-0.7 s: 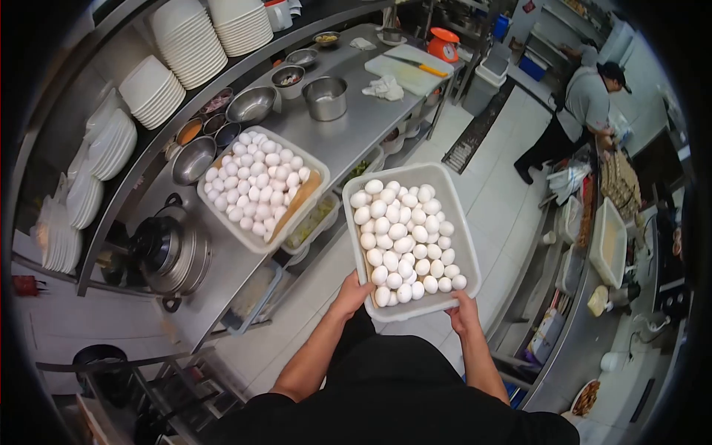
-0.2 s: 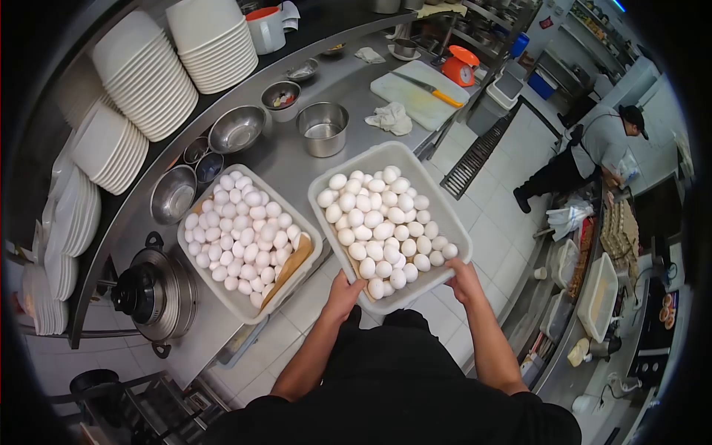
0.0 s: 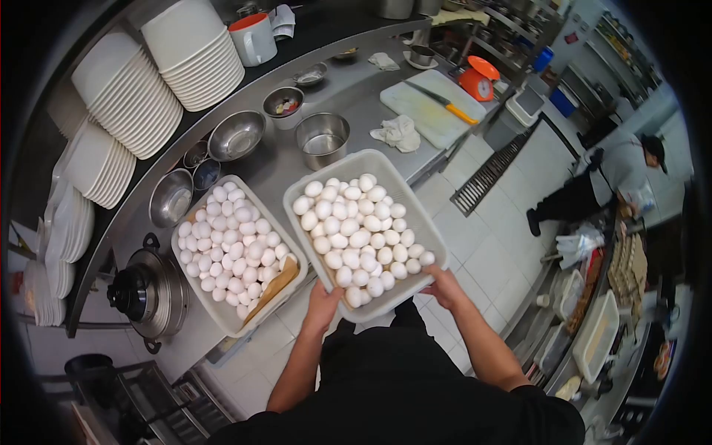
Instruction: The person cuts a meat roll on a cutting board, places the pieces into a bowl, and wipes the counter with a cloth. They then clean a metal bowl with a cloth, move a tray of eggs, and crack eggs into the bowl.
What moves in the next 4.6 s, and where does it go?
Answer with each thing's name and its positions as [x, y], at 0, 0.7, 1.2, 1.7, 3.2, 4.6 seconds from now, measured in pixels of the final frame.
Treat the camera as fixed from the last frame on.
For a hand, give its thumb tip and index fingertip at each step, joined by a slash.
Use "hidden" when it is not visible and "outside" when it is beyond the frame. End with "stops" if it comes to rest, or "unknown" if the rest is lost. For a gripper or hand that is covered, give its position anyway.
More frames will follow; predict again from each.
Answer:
white perforated tray of eggs: [364, 235] [351, 207] [343, 197] [333, 186] [334, 184] [338, 173]
deep steel mixing pot: [323, 139] [322, 112] [348, 108] [372, 115] stops
shallow steel bowl with white residue: [310, 75] [310, 75] hidden hidden [424, 102] [424, 103]
left hand: [343, 287]/[341, 271] [336, 267]/[325, 258] [333, 256]/[320, 247] [308, 235]/[290, 234] [309, 232]/[289, 230] [337, 140]/[330, 140]
right hand: [424, 267]/[421, 258] [365, 120]/[350, 106] [368, 120]/[367, 116] [388, 85]/[377, 85] [454, 120]/[448, 106] [358, 117]/[349, 117]

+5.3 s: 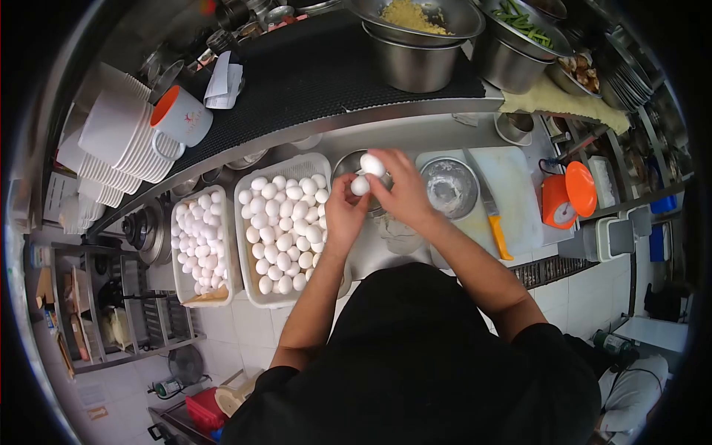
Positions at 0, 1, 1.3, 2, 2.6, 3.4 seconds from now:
white egg: [373, 165] [361, 181] [365, 182] [364, 178] [452, 187] [428, 191]
white egg: [360, 186] [342, 191] [349, 189] [351, 189] [427, 200] [283, 257]
left hand: [370, 192]/[357, 175] [362, 189]/[357, 177] [364, 190]/[357, 178] [362, 185]/[354, 167] [439, 200]/[434, 177] [291, 257]/[282, 250]
right hand: [372, 180]/[373, 153] [365, 187]/[357, 173] [366, 188]/[360, 175] [377, 181]/[362, 168] [461, 193]/[455, 174] [302, 219]/[295, 215]

